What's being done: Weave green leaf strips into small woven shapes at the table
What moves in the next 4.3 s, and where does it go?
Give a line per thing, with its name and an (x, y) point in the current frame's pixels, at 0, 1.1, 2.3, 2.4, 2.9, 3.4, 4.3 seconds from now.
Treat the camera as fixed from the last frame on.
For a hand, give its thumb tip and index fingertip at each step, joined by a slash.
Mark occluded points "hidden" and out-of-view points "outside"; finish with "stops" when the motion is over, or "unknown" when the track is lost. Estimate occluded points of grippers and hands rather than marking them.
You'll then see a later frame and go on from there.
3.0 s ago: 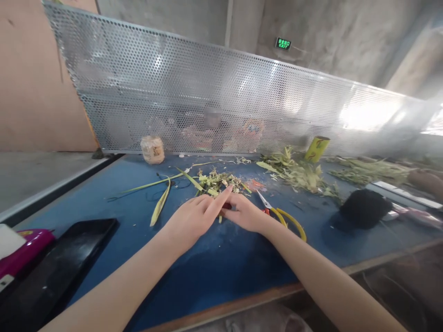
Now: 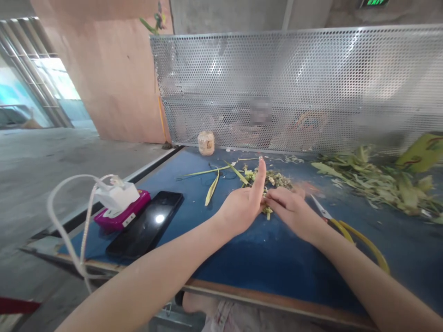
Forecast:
left hand: (266, 203)/(263, 165) (265, 206)/(275, 173) (266, 205)/(271, 171) (265, 204)/(272, 171) (264, 203)/(276, 169) stops

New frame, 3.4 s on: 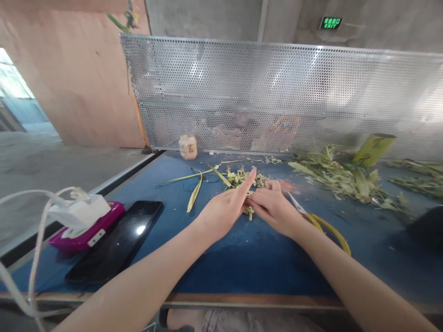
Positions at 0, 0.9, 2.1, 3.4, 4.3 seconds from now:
small woven green leaf shape: (248, 209) (249, 208) (250, 207) (252, 208) (248, 192)
left hand: (247, 203)/(255, 171) (244, 203)/(254, 174) (246, 206)/(245, 167) (250, 208)/(232, 166) (247, 200)/(234, 164)
right hand: (250, 200)/(255, 210) (250, 200)/(259, 213) (251, 201)/(259, 210) (257, 190)/(260, 195) (254, 189)/(255, 193)

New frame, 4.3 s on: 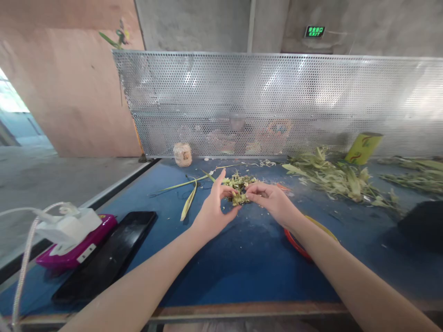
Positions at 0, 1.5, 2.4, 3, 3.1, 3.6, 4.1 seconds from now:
left hand: (239, 206)/(224, 171) (244, 206)/(208, 171) (243, 207)/(202, 171) (241, 203)/(201, 174) (241, 204)/(202, 170) (244, 204)/(208, 163) (239, 197)/(213, 177)
right hand: (246, 195)/(246, 198) (249, 198)/(247, 205) (248, 201)/(244, 207) (246, 202)/(240, 208) (245, 202)/(241, 209) (246, 201)/(253, 214) (241, 204)/(245, 212)

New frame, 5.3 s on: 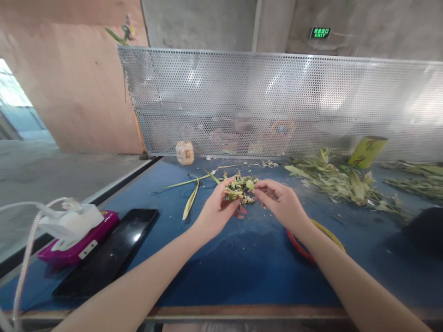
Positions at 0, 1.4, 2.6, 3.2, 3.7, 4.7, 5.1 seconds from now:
small woven green leaf shape: (237, 193) (235, 199) (237, 202) (239, 207) (239, 208) stops
left hand: (241, 200)/(236, 180) (237, 208)/(222, 173) (237, 205)/(223, 184) (244, 220)/(230, 195) (243, 220)/(240, 209) (238, 213)/(226, 175) (239, 211)/(226, 178)
right hand: (254, 192)/(252, 192) (245, 207)/(246, 218) (245, 211)/(243, 219) (243, 216)/(247, 219) (245, 213)/(245, 215) (246, 210)/(250, 224) (239, 208)/(246, 223)

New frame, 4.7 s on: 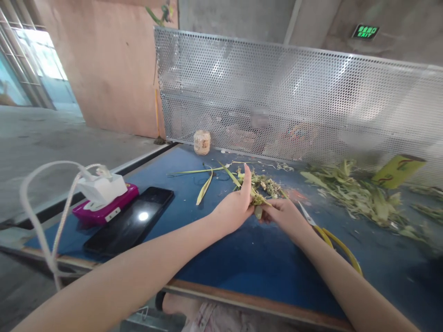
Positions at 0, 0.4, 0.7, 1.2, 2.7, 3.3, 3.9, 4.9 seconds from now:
left hand: (252, 207)/(245, 168) (252, 206)/(245, 171) (255, 206)/(235, 170) (255, 208)/(236, 171) (258, 201)/(243, 158) (254, 203)/(242, 161) (254, 205)/(254, 165) (257, 202)/(243, 162)
right hand: (261, 206)/(263, 220) (255, 202)/(259, 218) (257, 203)/(254, 216) (258, 207)/(266, 220) (261, 197)/(261, 206) (262, 202)/(262, 211) (261, 203)/(267, 212) (261, 201)/(264, 209)

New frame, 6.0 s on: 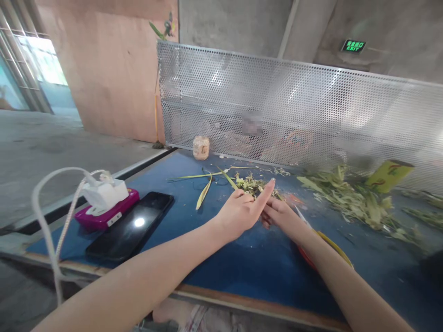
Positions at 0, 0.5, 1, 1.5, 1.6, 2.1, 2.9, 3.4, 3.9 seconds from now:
small woven green leaf shape: (263, 205) (254, 208) (255, 206) (255, 208) (254, 209) (254, 208) (252, 208) (247, 208) (250, 203)
left hand: (254, 205)/(270, 181) (254, 208)/(247, 169) unknown
right hand: (257, 203)/(262, 212) (259, 208)/(264, 214) (259, 208)/(265, 216) (259, 214)/(263, 219) (260, 215)/(263, 219) (257, 214)/(259, 217) (259, 212)/(258, 213) (266, 204)/(264, 205) (265, 201)/(266, 203)

